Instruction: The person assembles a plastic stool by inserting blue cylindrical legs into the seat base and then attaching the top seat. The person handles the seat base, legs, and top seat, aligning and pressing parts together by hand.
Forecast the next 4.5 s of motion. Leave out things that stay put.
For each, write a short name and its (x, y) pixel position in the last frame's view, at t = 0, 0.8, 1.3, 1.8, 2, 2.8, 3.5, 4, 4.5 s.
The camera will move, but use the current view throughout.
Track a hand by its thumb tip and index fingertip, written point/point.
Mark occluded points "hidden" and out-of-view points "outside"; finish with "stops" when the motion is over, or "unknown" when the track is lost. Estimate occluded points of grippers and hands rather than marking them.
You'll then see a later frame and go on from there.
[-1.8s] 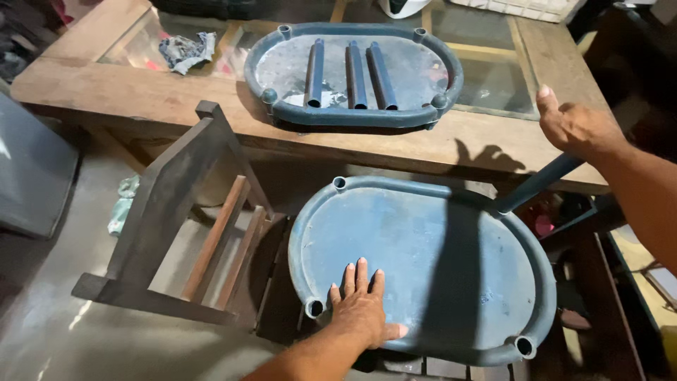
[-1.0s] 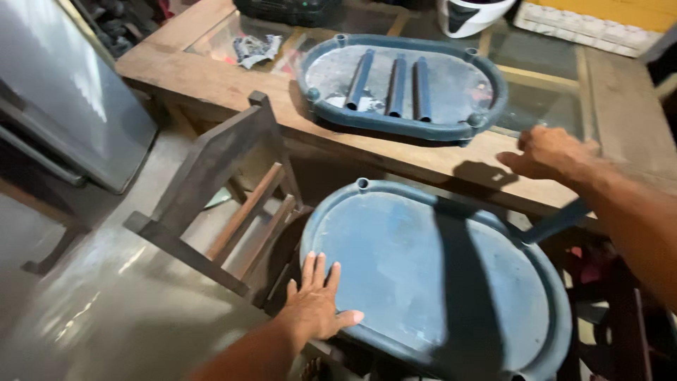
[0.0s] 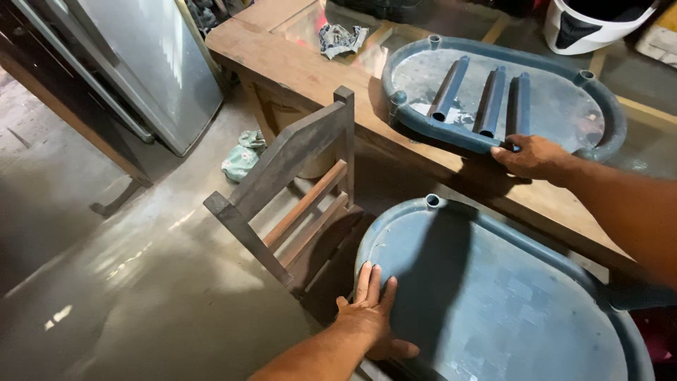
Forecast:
blue plastic tube leg: (518, 111) (526, 109) (531, 147) (430, 199) (408, 214) (456, 215) (460, 193) (523, 209) (474, 203)
left hand: (416, 358)/(390, 280) (419, 356)/(391, 280) (405, 341)/(391, 275) (454, 246)/(470, 208) (443, 233)/(447, 216) (395, 179)/(379, 197) (363, 161)/(354, 163) (473, 199)/(440, 224) (428, 200)/(400, 220)
right hand: (493, 151)/(503, 150) (511, 144)/(522, 136) (545, 169)/(538, 177) (493, 229)/(474, 235) (486, 221)/(471, 234) (540, 210)/(531, 236) (548, 195)/(529, 215) (480, 193)/(484, 219) (563, 177)/(547, 200)

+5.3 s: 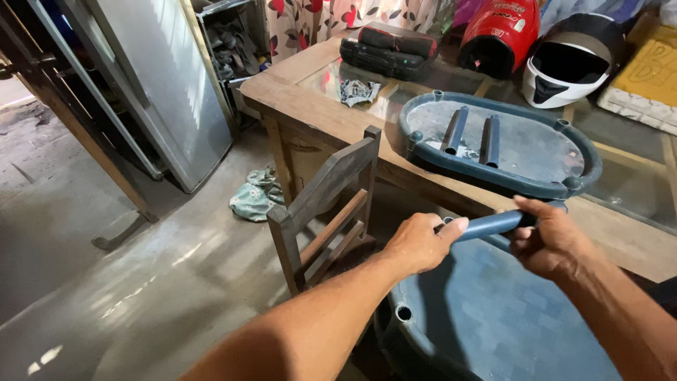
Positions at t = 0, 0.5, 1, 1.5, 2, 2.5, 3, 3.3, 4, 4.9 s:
blue plastic tube leg: (483, 226) (485, 225) (506, 223) (492, 232) (496, 201) (481, 196) (465, 190) (469, 191) (465, 195) (470, 197)
left hand: (464, 225)/(443, 246) (460, 208)/(445, 242) (446, 224)/(421, 206) (446, 264)/(437, 242) (405, 305)/(400, 264) (403, 321)/(395, 259) (402, 319)/(396, 258) (402, 322)/(396, 260) (407, 320)/(397, 258) (408, 329)/(396, 258)
right hand: (516, 199)/(518, 211) (534, 203)/(529, 218) (542, 193)/(530, 208) (546, 201)/(550, 211) (528, 180)/(533, 177) (499, 176)/(510, 165) (478, 193)/(484, 151) (484, 200)/(488, 153) (472, 185)/(487, 141) (511, 174)/(509, 163)

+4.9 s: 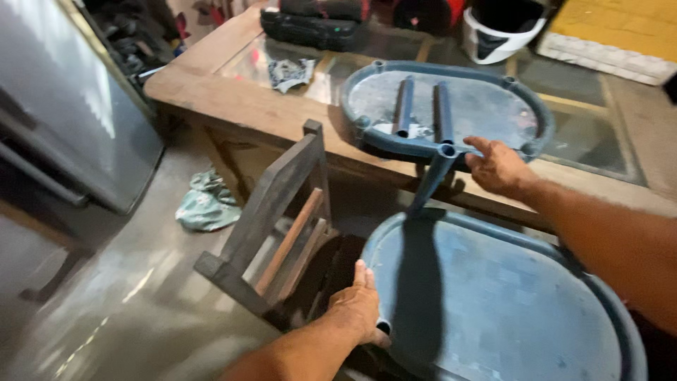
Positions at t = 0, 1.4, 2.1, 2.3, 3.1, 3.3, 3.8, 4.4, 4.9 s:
blue plastic tube leg: (443, 112) (494, 129) (564, 253) (548, 310) outside outside outside outside (485, 360)
left hand: (386, 350)/(363, 268) (368, 316)/(370, 240) (371, 319)/(380, 258) (399, 318)/(397, 263) (493, 336)/(466, 318) (497, 359)/(483, 354) (505, 355)/outside (460, 379)/(459, 376) (422, 339)/(418, 336)
right hand: (471, 157)/(466, 143) (513, 142)/(524, 132) (629, 303)/(592, 301) (607, 359)/(577, 360) outside outside outside outside (449, 369)/(458, 354)

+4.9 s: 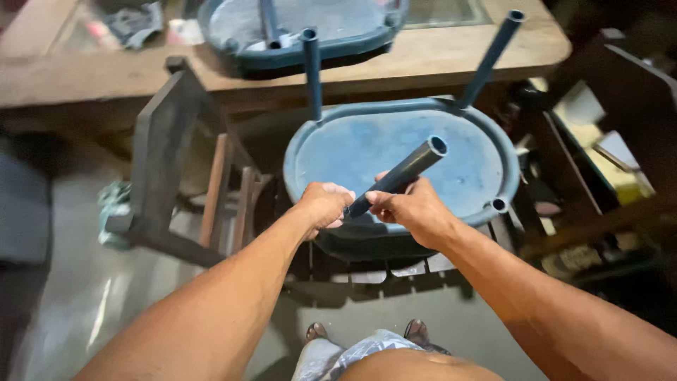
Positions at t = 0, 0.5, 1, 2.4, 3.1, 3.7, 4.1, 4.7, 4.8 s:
blue plastic tube leg: (395, 179) (476, 178) (526, 203) outside outside outside outside (495, 101) (458, 106)
left hand: (353, 196)/(351, 199) (431, 181)/(428, 186) (481, 199)/(476, 203) (631, 163)/outside (609, 150)/(669, 106) (616, 155)/(657, 113) (553, 127)/(571, 84) (402, 121)/(398, 79) (379, 122)/(373, 79)
right hand: (371, 195)/(376, 186) (441, 182)/(445, 190) (486, 200)/(493, 207) outside outside outside (670, 133)/outside (472, 124)/(485, 112) (438, 125)/(448, 114)

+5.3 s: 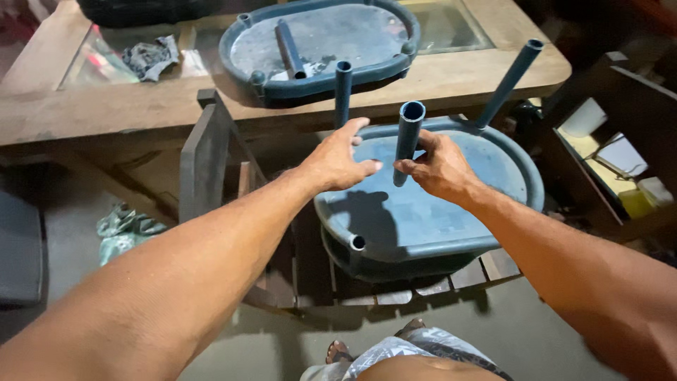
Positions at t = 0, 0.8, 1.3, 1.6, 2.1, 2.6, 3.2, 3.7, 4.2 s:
blue plastic tube leg: (406, 144) (350, 164) (358, 184) (367, 191) (370, 213) (356, 211) (366, 224) (368, 227) (358, 223)
left hand: (379, 168)/(363, 119) (364, 164)/(353, 158) (376, 182)/(363, 173) (380, 196)/(369, 178) (379, 218)/(366, 198) (365, 207)/(350, 193) (376, 229)/(362, 213) (367, 226)/(362, 209) (376, 223)/(362, 208)
right hand: (397, 166)/(404, 158) (350, 185)/(351, 175) (360, 203)/(362, 195) (366, 210)/(370, 201) (373, 229)/(370, 218) (362, 219)/(359, 216) (384, 179)/(375, 166) (363, 186)/(362, 195) (331, 128)/(370, 164)

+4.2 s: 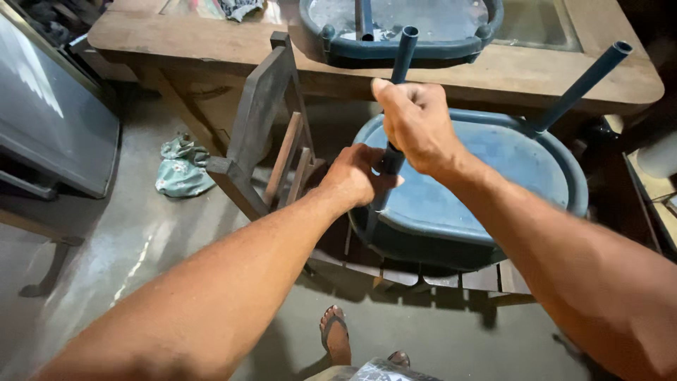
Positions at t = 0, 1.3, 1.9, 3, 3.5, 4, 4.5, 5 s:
blue plastic tube leg: (385, 178) (388, 183) (393, 176) (402, 177) stops
blue plastic tube leg: (364, 15) (364, 15) (364, 15) (364, 15) (371, 8) (371, 9) (405, 1) (467, 22)
left hand: (402, 181)/(392, 167) (393, 185)/(384, 171) (396, 185)/(387, 172) (381, 82)/(376, 66) (382, 40)/(381, 25) (380, 35)/(371, 20) (386, 9)/outside outside
right hand: (382, 65)/(408, 108) (382, 148)/(381, 152) (383, 166)/(396, 159) (413, 105)/(424, 81) (417, 73)/(431, 23) (419, 79)/(429, 27) (412, 82)/(426, 22) (444, 62)/(463, 25)

